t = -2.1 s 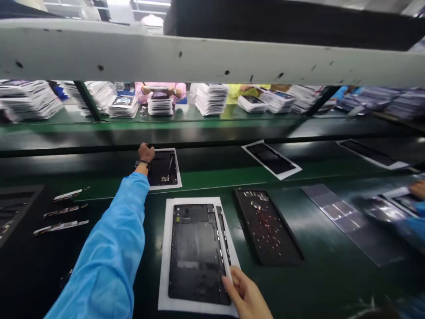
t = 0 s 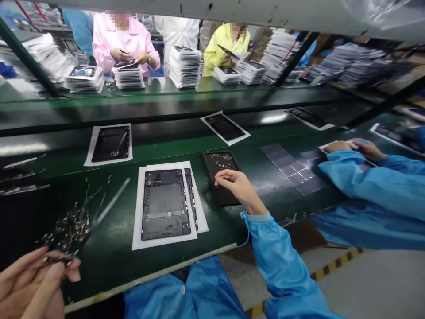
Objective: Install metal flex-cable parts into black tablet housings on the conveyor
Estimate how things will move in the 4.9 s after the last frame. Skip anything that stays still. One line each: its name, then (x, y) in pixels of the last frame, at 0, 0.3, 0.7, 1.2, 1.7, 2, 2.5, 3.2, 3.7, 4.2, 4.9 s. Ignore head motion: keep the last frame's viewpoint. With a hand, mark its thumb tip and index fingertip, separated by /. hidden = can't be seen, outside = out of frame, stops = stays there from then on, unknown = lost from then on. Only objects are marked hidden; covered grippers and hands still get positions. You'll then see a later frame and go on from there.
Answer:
flex cable with small metal board: hidden (131, 244) (161, 215) (163, 217) (161, 217) stops
right hand: (213, 178)/(215, 179) (197, 187)/(198, 188) (178, 194)/(178, 197) (174, 199)/(175, 202) (173, 201)/(174, 205) (173, 203)/(174, 206) (174, 204)/(175, 206) (174, 202)/(174, 205) (175, 204)/(175, 206) (175, 206)/(176, 208) (176, 207)/(175, 209)

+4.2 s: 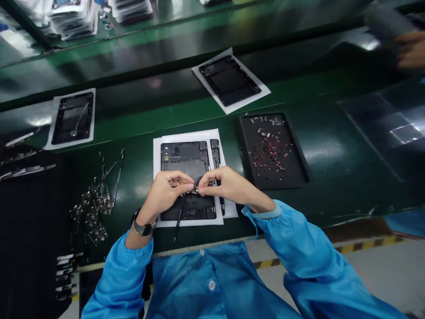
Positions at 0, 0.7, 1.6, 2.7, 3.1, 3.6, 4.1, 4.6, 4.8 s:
flex cable with small metal board: (182, 204) (181, 204) (167, 198) (180, 186) (189, 187) (196, 190) stops
left hand: (195, 186)/(194, 184) (193, 186)/(194, 187) (169, 178)/(166, 170) (179, 205)/(178, 198) (187, 207)/(193, 205) (193, 211)/(200, 214) (192, 211)/(192, 206) stops
right hand: (199, 191)/(199, 193) (200, 192)/(198, 194) (211, 178)/(213, 181) (200, 201)/(195, 202) (197, 207)/(192, 209) (198, 210)/(196, 213) (200, 213)/(198, 219) stops

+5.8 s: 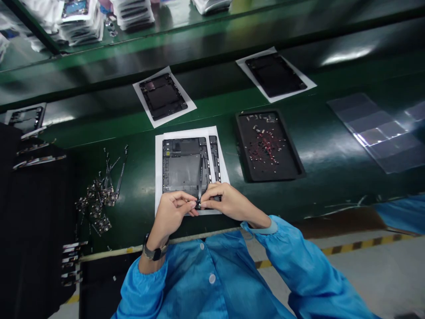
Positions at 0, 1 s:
flex cable with small metal board: (200, 182) (188, 176)
left hand: (199, 203)/(197, 202) (163, 182)/(160, 172)
right hand: (198, 203)/(199, 208) (206, 169)/(199, 165)

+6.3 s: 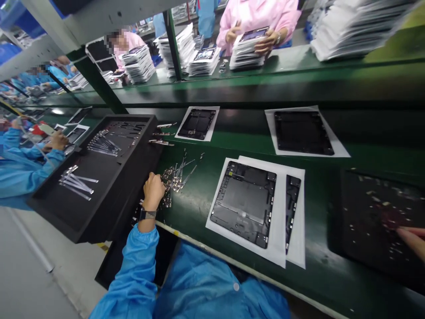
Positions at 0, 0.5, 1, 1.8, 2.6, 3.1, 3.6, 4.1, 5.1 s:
flex cable with small metal board: hidden (162, 181) (175, 171) (255, 199) (253, 201) (258, 208) (258, 208) (261, 209) (264, 210)
left hand: (161, 181)/(162, 180) (161, 181)/(162, 180) (170, 192)/(164, 174) (242, 212)/(244, 216) (244, 220)/(244, 206) (253, 229)/(248, 216) (252, 229)/(248, 219) (255, 231)/(250, 219) (264, 234)/(250, 223)

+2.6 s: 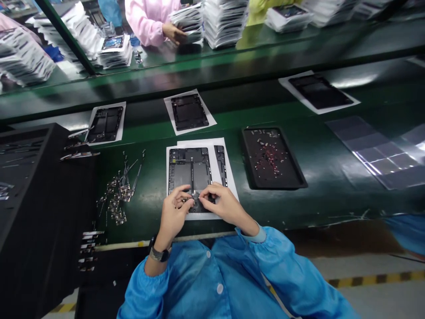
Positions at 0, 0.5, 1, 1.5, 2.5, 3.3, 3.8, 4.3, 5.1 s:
black tablet housing on white sheet: (190, 179) (190, 179) (190, 179) (190, 179) (190, 179) (191, 184) (189, 181) (172, 156) (148, 123)
black tablet housing on white sheet: (189, 112) (189, 112) (189, 112) (189, 112) (189, 112) (151, 114) (159, 115) (182, 118) hidden
flex cable with small metal board: (193, 181) (198, 184) (199, 185) (200, 184) (202, 183) (147, 125) stops
left hand: (193, 200)/(190, 187) (200, 204)/(195, 194) (199, 204)/(196, 197) (201, 205)/(196, 197) (207, 204)/(197, 200) (170, 167)/(167, 168) (167, 161)/(166, 160) unknown
right hand: (201, 199)/(199, 201) (200, 204)/(201, 208) (203, 205)/(201, 209) (200, 206)/(201, 209) (201, 206)/(202, 207) (168, 121)/(175, 120) unknown

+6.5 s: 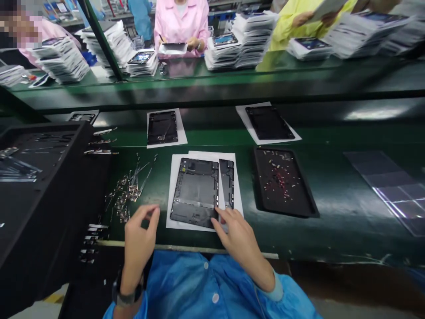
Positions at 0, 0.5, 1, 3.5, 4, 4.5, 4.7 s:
flex cable with small metal board: hidden hidden hidden (193, 205) (202, 197) stops
left hand: (155, 210)/(158, 208) (168, 222)/(168, 209) (170, 220)/(171, 211) unknown
right hand: (213, 216)/(211, 209) (208, 225)/(202, 214) (201, 211)/(202, 214) (200, 218)/(200, 215) (198, 217)/(198, 221) (198, 219)/(199, 224) (198, 220)/(199, 225)

